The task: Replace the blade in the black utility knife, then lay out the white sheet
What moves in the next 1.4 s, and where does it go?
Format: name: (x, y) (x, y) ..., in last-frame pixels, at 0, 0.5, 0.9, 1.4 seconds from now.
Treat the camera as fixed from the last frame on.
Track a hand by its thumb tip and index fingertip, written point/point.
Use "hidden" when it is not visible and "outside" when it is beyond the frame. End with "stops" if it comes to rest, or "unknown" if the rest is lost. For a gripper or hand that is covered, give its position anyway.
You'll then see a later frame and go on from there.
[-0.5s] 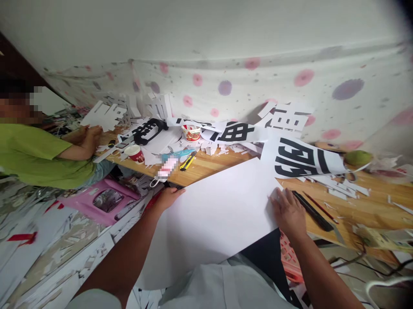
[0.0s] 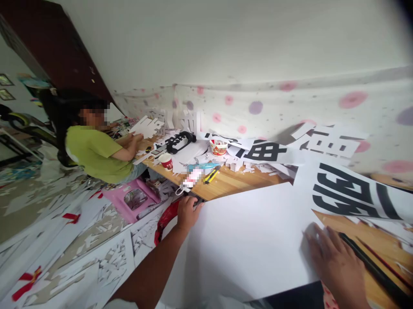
large white sheet: (242, 245) (240, 244) (238, 243) (232, 241)
left hand: (201, 202)/(196, 204) (194, 187)/(185, 175) (191, 185)/(187, 176) (200, 183)/(195, 170)

